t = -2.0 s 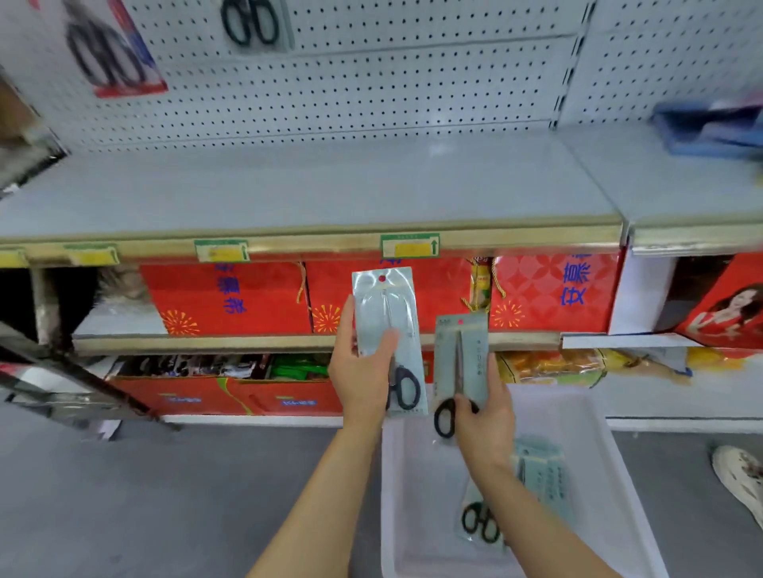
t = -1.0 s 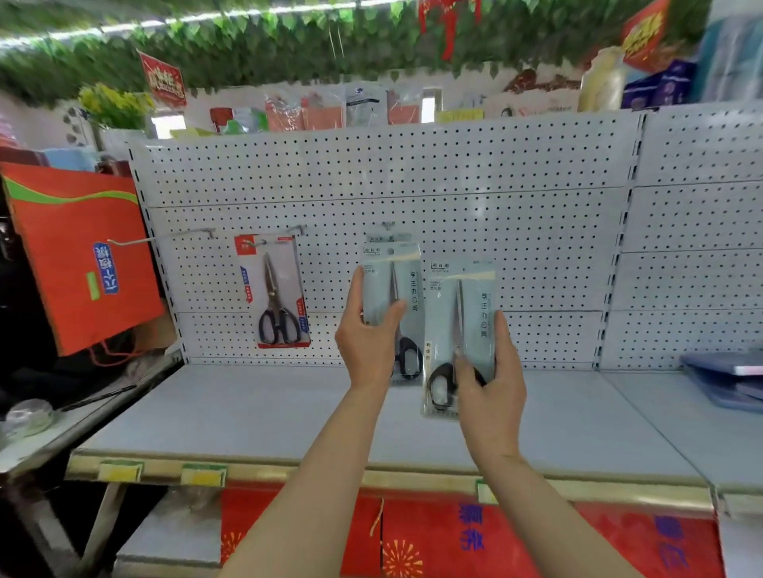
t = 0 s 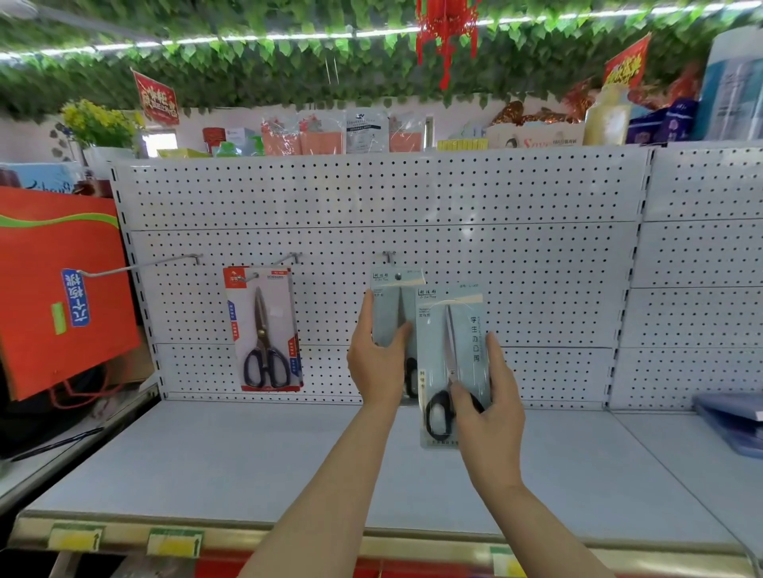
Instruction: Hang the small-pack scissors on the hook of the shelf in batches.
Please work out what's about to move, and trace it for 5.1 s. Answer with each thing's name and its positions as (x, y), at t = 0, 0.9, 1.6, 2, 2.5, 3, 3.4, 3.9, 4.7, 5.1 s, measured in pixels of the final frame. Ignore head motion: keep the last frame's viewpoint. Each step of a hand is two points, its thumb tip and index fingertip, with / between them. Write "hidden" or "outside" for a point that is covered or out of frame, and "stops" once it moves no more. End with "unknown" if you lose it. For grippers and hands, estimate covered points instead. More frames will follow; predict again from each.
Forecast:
small scissors in pale green pack: (452, 364) (403, 334) (401, 327) (412, 334) stops
left hand: (410, 319)/(367, 289) (405, 296)/(390, 257) (401, 310)/(385, 262) (436, 330)/(420, 267) (620, 573)/(579, 497) outside outside outside outside outside
right hand: (456, 378)/(489, 331) (400, 343)/(430, 306) (417, 355)/(438, 325) (481, 344)/(506, 299) outside/(745, 529) outside outside outside outside outside

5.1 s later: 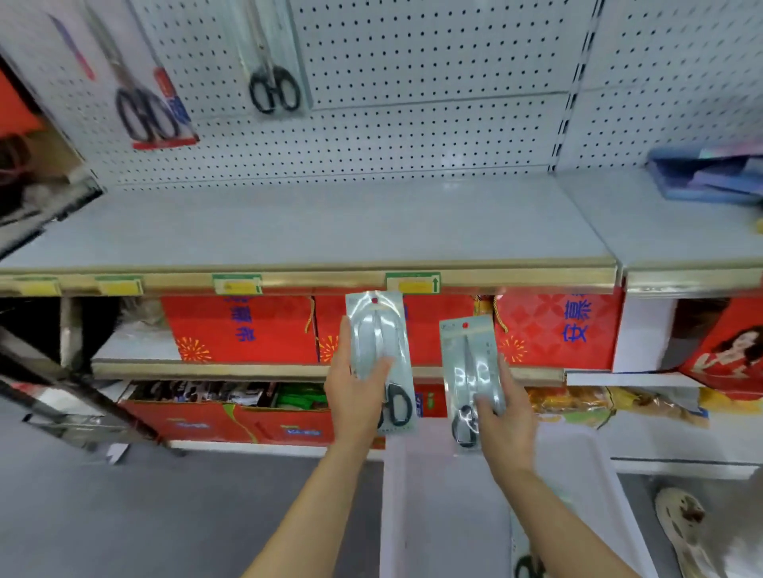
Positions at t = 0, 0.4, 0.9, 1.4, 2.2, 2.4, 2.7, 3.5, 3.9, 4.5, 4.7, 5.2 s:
small scissors in pale green pack: (381, 360) (261, 163) (191, 2) (219, 7) outside hidden hidden hidden hidden hidden hidden hidden
small scissors in pale green pack: (471, 381) (386, 203) (323, 77) (319, 67) (266, 40) (254, 36) (264, 42) (268, 31) (266, 16) stops
small scissors in pale green pack: (525, 551) (525, 551) (525, 551) (525, 551) (525, 551) (525, 551) (525, 551) (525, 551) (525, 551) (525, 551) (525, 551) (531, 508)
left hand: (391, 354)/(349, 314) (288, 169)/(221, 114) (232, 28)/outside (257, 21)/outside (236, 20)/outside outside outside outside (253, 50)/outside (467, 405)/(457, 351) (496, 475)/(485, 429) (568, 552)/(501, 505)
right hand: (479, 395)/(499, 352) (387, 209)/(422, 154) (314, 77)/(355, 5) (308, 64)/outside (251, 33)/outside (238, 26)/outside (244, 32)/outside (268, 39)/outside (321, 45)/outside (540, 363)/(560, 318) (584, 461)/(606, 421) (596, 563)/(608, 529)

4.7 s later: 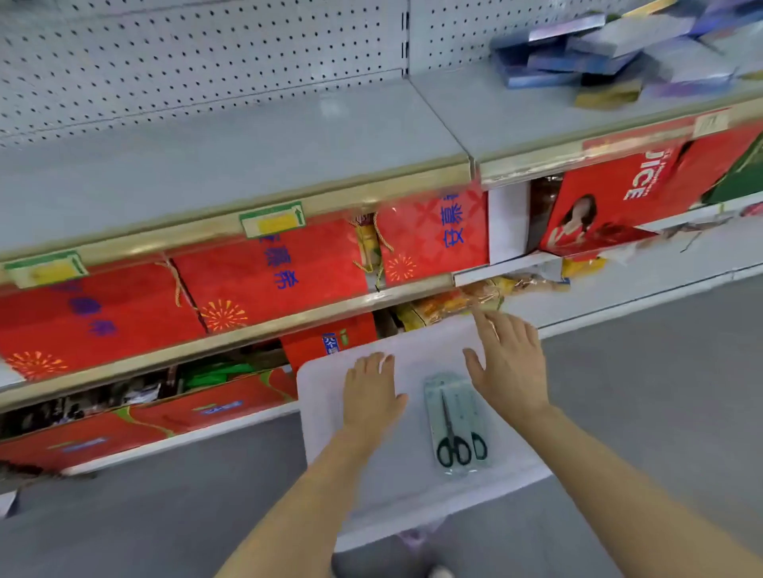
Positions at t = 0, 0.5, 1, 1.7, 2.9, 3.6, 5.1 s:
small scissors in pale green pack: (449, 424) (447, 403) (420, 420) (381, 409) outside outside hidden
small scissors in pale green pack: (475, 421) (475, 421) (453, 422) (426, 407) outside outside outside
left hand: (404, 387)/(389, 350) (480, 426)/(423, 409) (420, 432)/(408, 421) (380, 420)/(367, 390) outside outside outside
right hand: (469, 350)/(481, 310) (498, 427)/(503, 398) (460, 429)/(483, 416) (430, 419)/(448, 382) (17, 19)/outside outside outside

